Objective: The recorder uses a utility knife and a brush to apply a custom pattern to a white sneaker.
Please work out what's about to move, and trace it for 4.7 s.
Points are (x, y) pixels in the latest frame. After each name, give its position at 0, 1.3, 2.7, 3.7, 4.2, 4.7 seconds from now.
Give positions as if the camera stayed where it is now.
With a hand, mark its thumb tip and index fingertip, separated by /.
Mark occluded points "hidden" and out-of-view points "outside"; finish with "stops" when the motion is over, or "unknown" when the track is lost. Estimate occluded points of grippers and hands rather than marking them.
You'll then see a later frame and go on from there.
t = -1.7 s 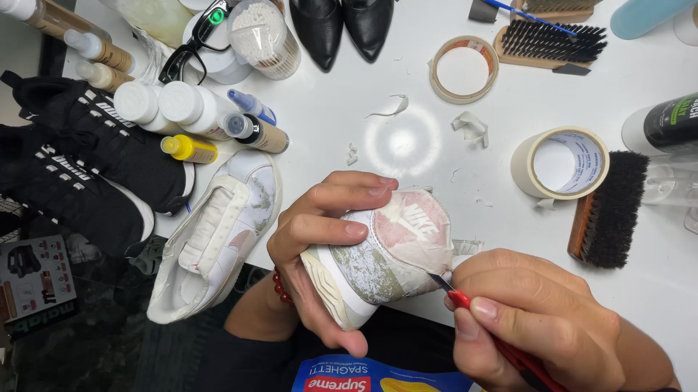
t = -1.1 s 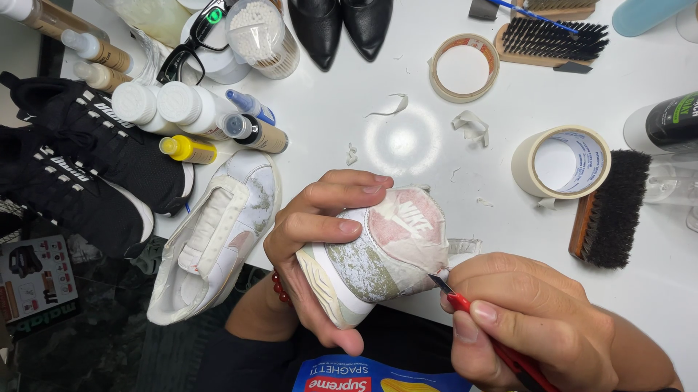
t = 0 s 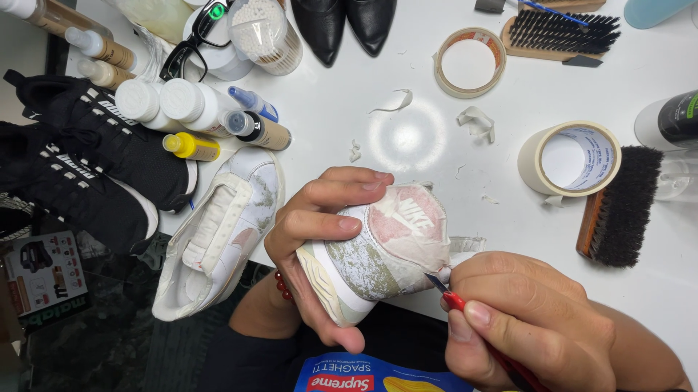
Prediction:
white Nike sneaker with pink swoosh: (376, 256) (375, 254) (377, 259) (378, 258) (376, 255) (390, 239)
red utility knife: (494, 346) (493, 345) (495, 345) (502, 341) (498, 344) (520, 338)
left hand: (361, 353)/(354, 227) (360, 352)/(350, 224) (360, 354)/(355, 231) (361, 354)/(354, 231) (360, 351)/(353, 226) (358, 317)/(366, 203)
right hand: (447, 306)/(476, 304) (451, 304)/(475, 303) (449, 311)/(476, 302) (457, 303)/(482, 295) (453, 309)/(474, 301) (471, 295)/(493, 286)

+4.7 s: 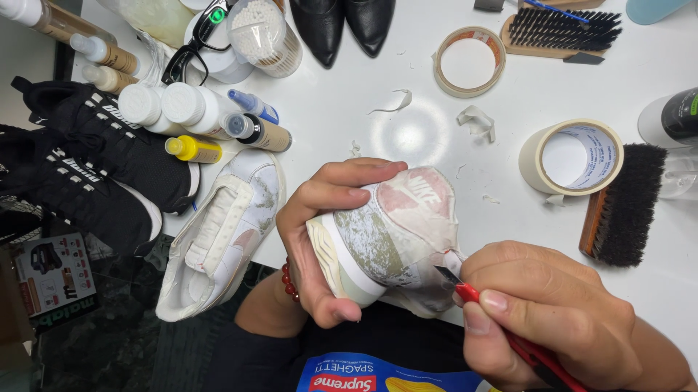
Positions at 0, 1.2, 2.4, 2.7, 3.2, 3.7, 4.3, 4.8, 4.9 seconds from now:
red utility knife: (517, 340) (530, 319) (505, 332) (506, 332) (505, 334) (495, 333) (491, 337) (510, 334) (514, 332)
left hand: (355, 318)/(363, 204) (351, 294)/(367, 184) (357, 298)/(353, 188) (356, 297)/(355, 185) (357, 307)/(351, 189) (357, 309)/(348, 191) (351, 304)/(349, 188) (335, 286)/(352, 178) (335, 278)/(355, 176)
right hand: (468, 296)/(489, 287) (466, 278)/(482, 260) (451, 283)/(472, 276) (453, 283)/(474, 276) (451, 295)/(469, 277) (443, 301)/(469, 288) (442, 303)/(469, 292) (455, 303)/(476, 279) (459, 301)/(476, 278)

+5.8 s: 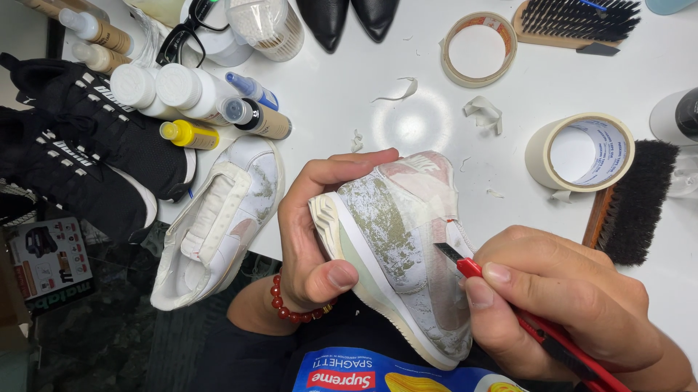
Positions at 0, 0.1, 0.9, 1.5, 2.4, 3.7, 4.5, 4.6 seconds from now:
red utility knife: (534, 327) (534, 326) (533, 326) (533, 327) (515, 336) (528, 325) (518, 336) (520, 337)
left hand: (349, 267)/(367, 168) (348, 268)/(367, 168) (354, 276)/(366, 169) (356, 284)/(364, 178) (348, 279)/(362, 170) (341, 257)/(370, 162) stops
right hand: (472, 280)/(489, 258) (470, 281)/(488, 256) (466, 285)/(490, 261) (468, 286)/(490, 263) (459, 301)/(478, 282) (464, 282)/(481, 259) (457, 286)/(479, 276) (459, 292)/(481, 277)

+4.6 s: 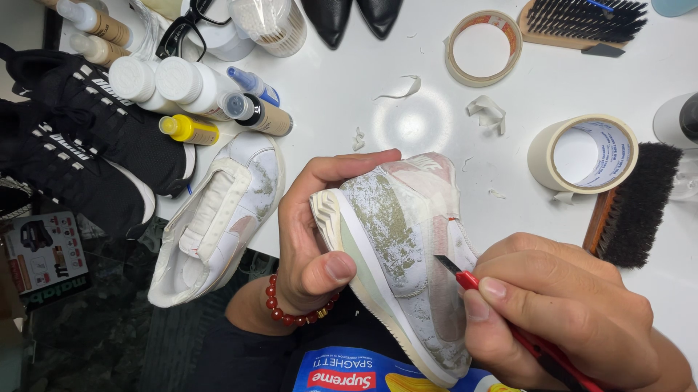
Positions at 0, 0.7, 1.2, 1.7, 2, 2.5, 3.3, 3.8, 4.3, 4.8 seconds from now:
red utility knife: (523, 340) (522, 340) (517, 343) (518, 346) (517, 344) (510, 342) (502, 346) (511, 345) stops
left hand: (343, 259)/(372, 164) (347, 260)/(372, 164) (345, 256)/(374, 160) (333, 247)/(369, 162) (335, 252)/(368, 163) (341, 267)/(359, 169) (333, 268)/(355, 161) (339, 268)/(356, 162) (334, 273)/(355, 166) (338, 275)/(356, 170)
right hand: (462, 294)/(485, 279) (460, 288)/(487, 279) (458, 291)/(481, 282) (459, 308)/(479, 296) (459, 299)/(477, 285) (452, 301)/(471, 285) (448, 315)/(469, 292) (454, 310)/(474, 292) (458, 305)/(474, 289) (461, 303)/(478, 290)

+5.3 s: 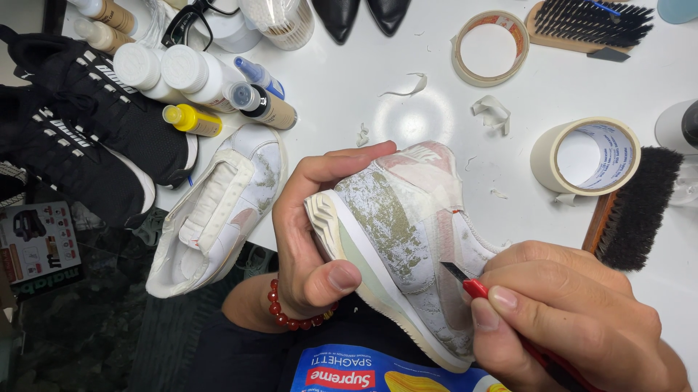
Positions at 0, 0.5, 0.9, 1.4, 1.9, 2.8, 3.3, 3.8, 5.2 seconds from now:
red utility knife: (526, 343) (512, 344) stops
left hand: (349, 269)/(363, 160) (344, 256)/(366, 158) (341, 252)/(366, 156) (340, 250)/(365, 156) (341, 253)/(363, 158) (331, 258)/(356, 156) stops
right hand: (468, 304)/(490, 291) (455, 308)/(483, 292) (451, 309)/(485, 293) (455, 308)/(482, 291) (451, 313)/(478, 291) (463, 311)/(485, 296) (454, 309)/(476, 287) (456, 305)/(481, 290) (458, 307)/(484, 289)

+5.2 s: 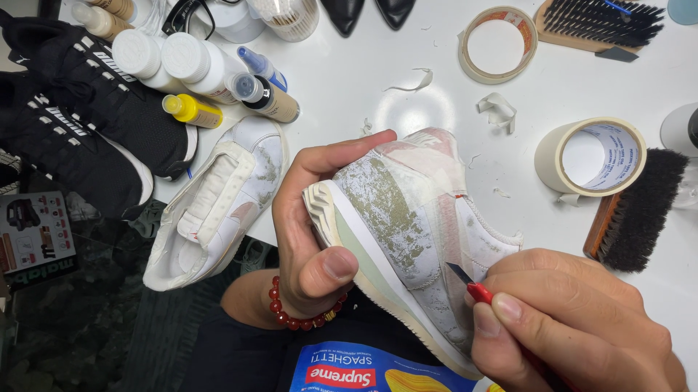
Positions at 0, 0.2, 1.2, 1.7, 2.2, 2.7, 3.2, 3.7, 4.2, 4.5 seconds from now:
white Nike sneaker with pink swoosh: (408, 246) (408, 246) (407, 247) (407, 247) (408, 247) (394, 221) (387, 208) (496, 236) (451, 140) (418, 131)
red utility knife: (522, 348) (520, 350) (502, 342) (503, 345) (505, 347) (564, 302) (530, 233) (544, 269) (575, 349) outside
left hand: (346, 254)/(365, 150) (346, 254)/(365, 150) (340, 250)/(362, 150) (343, 250)/(367, 148) (345, 246)/(364, 149) (330, 256)/(321, 140) (300, 253)/(289, 145) (429, 291)/(423, 260) (425, 269)/(434, 222) (425, 280)/(420, 211)
right hand: (468, 309)/(499, 292) (463, 313)/(491, 297) (454, 326)/(480, 307) (451, 333)/(479, 311) (448, 337)/(480, 310) (474, 241)/(516, 223) (435, 244)/(501, 192) (487, 273)/(508, 241) (464, 275)/(538, 296) (584, 376)/(629, 329)

